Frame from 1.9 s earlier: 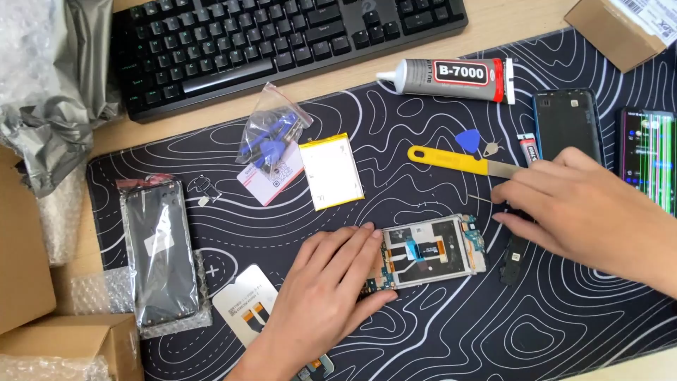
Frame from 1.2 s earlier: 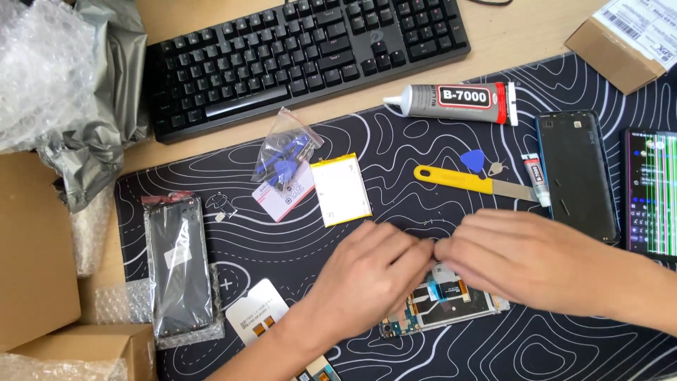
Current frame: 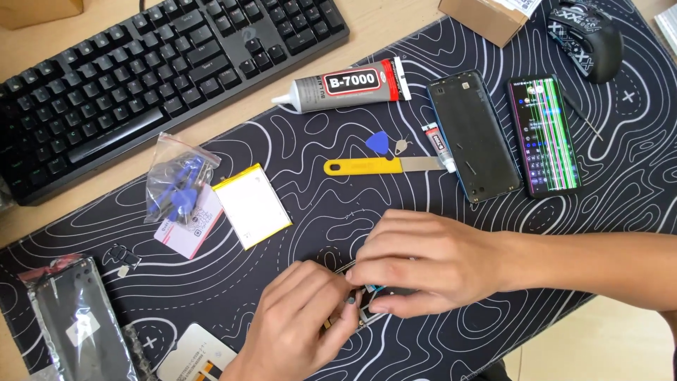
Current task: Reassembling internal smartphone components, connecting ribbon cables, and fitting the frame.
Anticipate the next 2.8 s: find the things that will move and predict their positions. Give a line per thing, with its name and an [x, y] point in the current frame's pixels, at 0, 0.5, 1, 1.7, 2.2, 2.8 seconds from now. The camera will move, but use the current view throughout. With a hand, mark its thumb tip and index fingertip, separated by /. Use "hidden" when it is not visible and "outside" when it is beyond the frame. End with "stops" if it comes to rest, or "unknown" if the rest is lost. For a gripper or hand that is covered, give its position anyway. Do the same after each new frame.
opened smartphone chassis with exposed circuit boards: [368, 298] [361, 280] [364, 282] [376, 282] [380, 275] [379, 276]
small black precision screwdriver: [351, 300] [363, 302] [351, 296] [329, 304] [346, 279] [347, 281]
left hand: [357, 295]/[350, 293] [376, 308]/[365, 296] [359, 297]/[356, 303] [352, 291]/[341, 304] [354, 283]/[354, 298] [352, 284]/[352, 303]
right hand: [370, 310]/[351, 277] [374, 305]/[370, 293] [376, 297]/[373, 291] [427, 198]/[417, 186] [573, 148]/[582, 78] [566, 155]/[562, 94]

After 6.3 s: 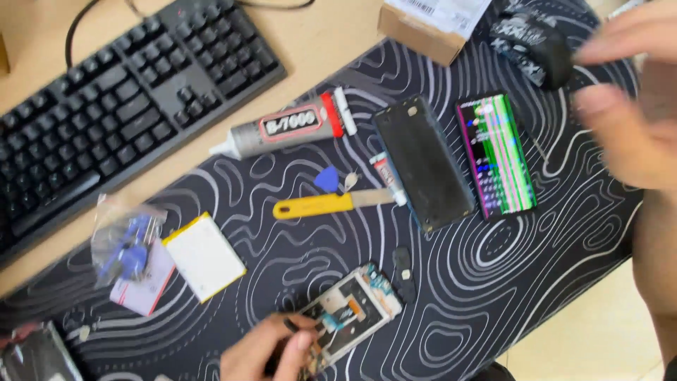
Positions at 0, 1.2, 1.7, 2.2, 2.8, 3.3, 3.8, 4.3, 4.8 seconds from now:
opened smartphone chassis with exposed circuit boards: [336, 322] [317, 342] [311, 338] [308, 332] [308, 329] [306, 331] [291, 312] [291, 320] [291, 314]
small black precision screwdriver: [295, 329] [245, 308] [231, 306] stops
left hand: [303, 330]/[314, 330] [244, 318]/[233, 311] outside [295, 368]/[278, 352] [307, 361]/[277, 331] [308, 361]/[272, 330] [295, 356]/[246, 328] outside/[252, 329] [287, 371]/[253, 318]
right hand: [589, 87]/[588, 50] [329, 371]/[288, 351] [341, 359]/[304, 348] [338, 327]/[314, 313] [321, 321]/[308, 308] [314, 307]/[315, 304] [322, 334]/[294, 285] [330, 340]/[296, 294] [318, 339]/[291, 298]

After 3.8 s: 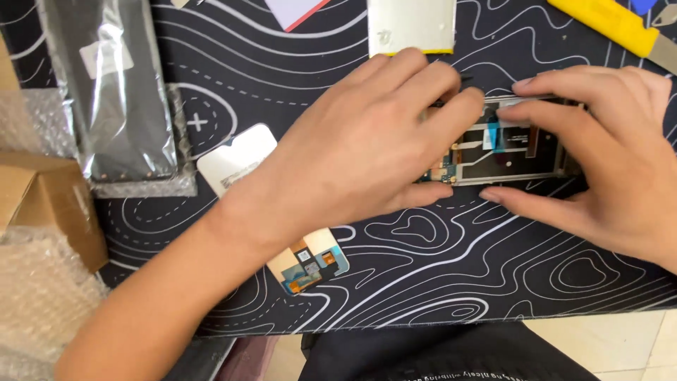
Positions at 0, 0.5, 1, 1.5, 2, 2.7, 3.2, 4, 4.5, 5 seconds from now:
opened smartphone chassis with exposed circuit boards: [489, 140] [491, 149] [495, 140] [494, 145] [506, 138] [513, 146] [509, 141] [501, 141] [503, 141] [532, 134]
left hand: [440, 197]/[453, 117] [429, 230]/[465, 122] [435, 206]/[470, 110] [434, 208]/[469, 112] [457, 193]/[478, 112] [471, 205]/[479, 125] [456, 199]/[481, 113] [453, 199]/[476, 109] [452, 197]/[473, 108] [478, 196]/[485, 114]
right hand: [488, 190]/[508, 109] [498, 202]/[509, 121] [496, 192]/[507, 119] [496, 193]/[509, 128] [512, 128]/[512, 113] [528, 117]/[534, 124] [521, 94]/[532, 101] [521, 121]/[519, 109] [487, 182]/[519, 118] outside

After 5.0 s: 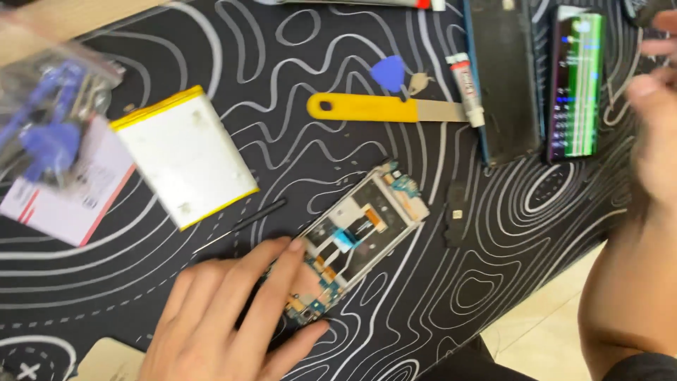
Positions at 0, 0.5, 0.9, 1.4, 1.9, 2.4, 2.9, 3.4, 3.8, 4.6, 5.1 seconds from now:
opened smartphone chassis with exposed circuit boards: [347, 241] [337, 244] stops
left hand: [327, 318]/[298, 246] [325, 321]/[276, 248] [315, 324]/[267, 248] [318, 323]/[269, 248] [315, 326]/[267, 248] [315, 327]/[266, 247] [315, 328]/[265, 249] [315, 327]/[265, 249] stops
right hand: [635, 84]/[663, 23] [576, 133]/[632, 51] [606, 116]/[624, 52] [589, 111]/[618, 44] [578, 122]/[611, 50] [576, 148]/[605, 60] [577, 148]/[606, 62] [595, 118]/[611, 59] [565, 126]/[608, 54] [593, 137]/[615, 61] [594, 115]/[608, 57]

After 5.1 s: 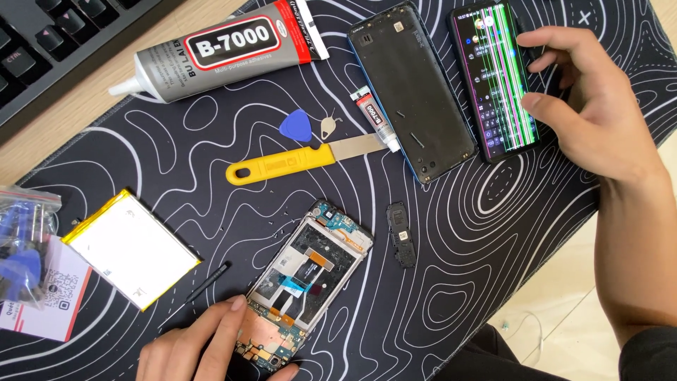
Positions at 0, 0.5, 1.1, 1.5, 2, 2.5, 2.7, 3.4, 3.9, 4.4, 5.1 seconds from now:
left hand: [297, 363]/[235, 301] [298, 361]/[236, 300] [298, 362]/[238, 301] [298, 361]/[236, 300] [295, 363]/[250, 307] stops
right hand: [530, 100]/[523, 42] [503, 119]/[521, 38] [517, 130]/[517, 49] [503, 119]/[517, 42] [528, 100]/[524, 40] [522, 121]/[518, 51] [534, 107]/[521, 49] [530, 118]/[522, 49] [539, 100]/[521, 45] [493, 119]/[511, 41] [512, 129]/[522, 43]

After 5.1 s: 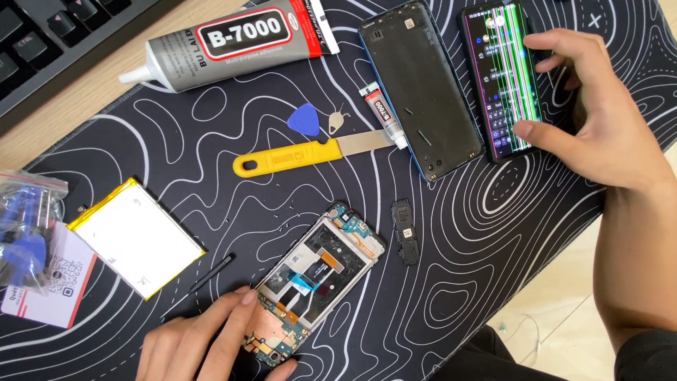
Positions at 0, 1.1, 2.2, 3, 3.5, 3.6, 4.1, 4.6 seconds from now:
right hand: [520, 127]/[533, 40] [508, 106]/[525, 33] [543, 122]/[537, 41] [508, 110]/[533, 32] [532, 124]/[535, 41] [536, 124]/[534, 42] [520, 108]/[530, 36] [536, 108]/[540, 33]

